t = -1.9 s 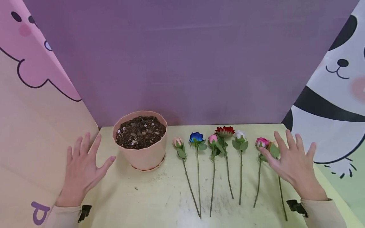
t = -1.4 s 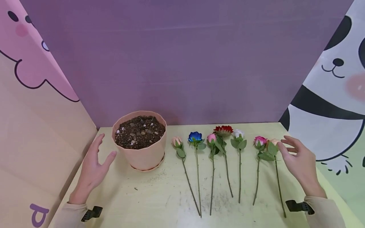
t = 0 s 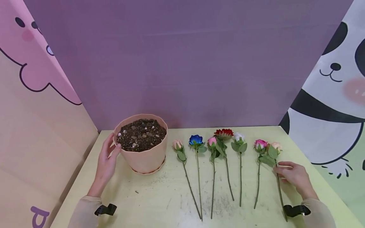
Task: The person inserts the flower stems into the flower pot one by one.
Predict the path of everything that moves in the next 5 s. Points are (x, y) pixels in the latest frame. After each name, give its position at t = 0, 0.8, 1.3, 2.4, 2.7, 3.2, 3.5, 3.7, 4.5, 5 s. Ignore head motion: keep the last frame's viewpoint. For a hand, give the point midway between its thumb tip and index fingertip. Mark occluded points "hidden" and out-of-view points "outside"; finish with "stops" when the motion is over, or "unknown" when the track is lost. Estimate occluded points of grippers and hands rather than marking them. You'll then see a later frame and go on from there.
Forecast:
peach open rose: (278, 175) (278, 165) hidden (261, 120) (258, 109) (231, 92) (215, 86) (200, 81) (159, 87) (155, 89)

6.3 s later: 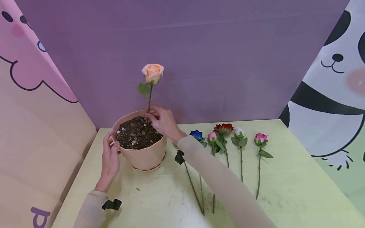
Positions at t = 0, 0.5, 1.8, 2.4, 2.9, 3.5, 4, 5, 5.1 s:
right hand: (155, 114) (153, 117) (187, 112) (217, 116) (243, 125) (263, 145) (263, 157) (264, 156) (264, 153)

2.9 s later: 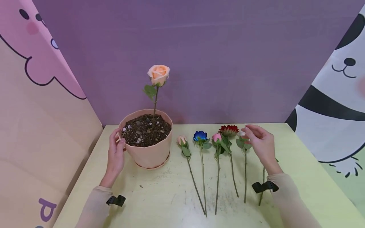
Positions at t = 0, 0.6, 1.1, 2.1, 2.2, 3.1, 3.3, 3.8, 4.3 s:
magenta rose: (263, 176) (263, 176) (265, 167) (266, 162) (267, 159) (261, 136) (261, 131) (262, 122) (253, 112)
right hand: (249, 127) (269, 148) (268, 160) (269, 159) (269, 157) (262, 135) (262, 132) (258, 125) (247, 117)

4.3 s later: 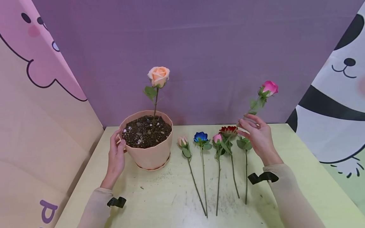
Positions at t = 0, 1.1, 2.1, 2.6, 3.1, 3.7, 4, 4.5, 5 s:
magenta rose: (251, 112) (221, 87) (176, 87) (173, 91) (170, 93) (169, 93) (177, 95) (179, 95) (179, 96)
right hand: (247, 118) (215, 97) (179, 98) (175, 104) (173, 107) (171, 108) (173, 108) (176, 110) (188, 111)

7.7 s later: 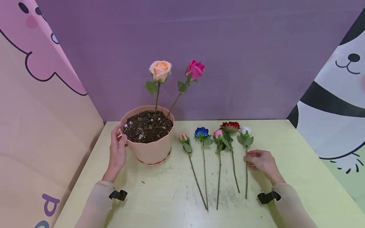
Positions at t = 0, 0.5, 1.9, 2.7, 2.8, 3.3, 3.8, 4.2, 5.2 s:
white rose: (247, 157) (250, 153) (251, 106) (228, 86) (225, 83) (197, 81) (183, 88) (179, 93) (185, 92)
right hand: (250, 154) (254, 149) (247, 115) (221, 97) (217, 95) (194, 93) (183, 101) (182, 105) (197, 109)

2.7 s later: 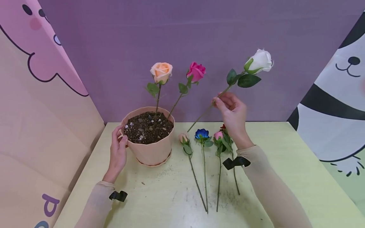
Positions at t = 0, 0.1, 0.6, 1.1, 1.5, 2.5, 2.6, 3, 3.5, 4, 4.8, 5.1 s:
white rose: (229, 87) (225, 85) (198, 83) (183, 90) (179, 94) (185, 94) stops
right hand: (221, 98) (218, 96) (195, 94) (183, 103) (182, 107) (197, 110) (201, 111) (217, 113) (234, 125) (241, 141) (237, 150) (237, 151)

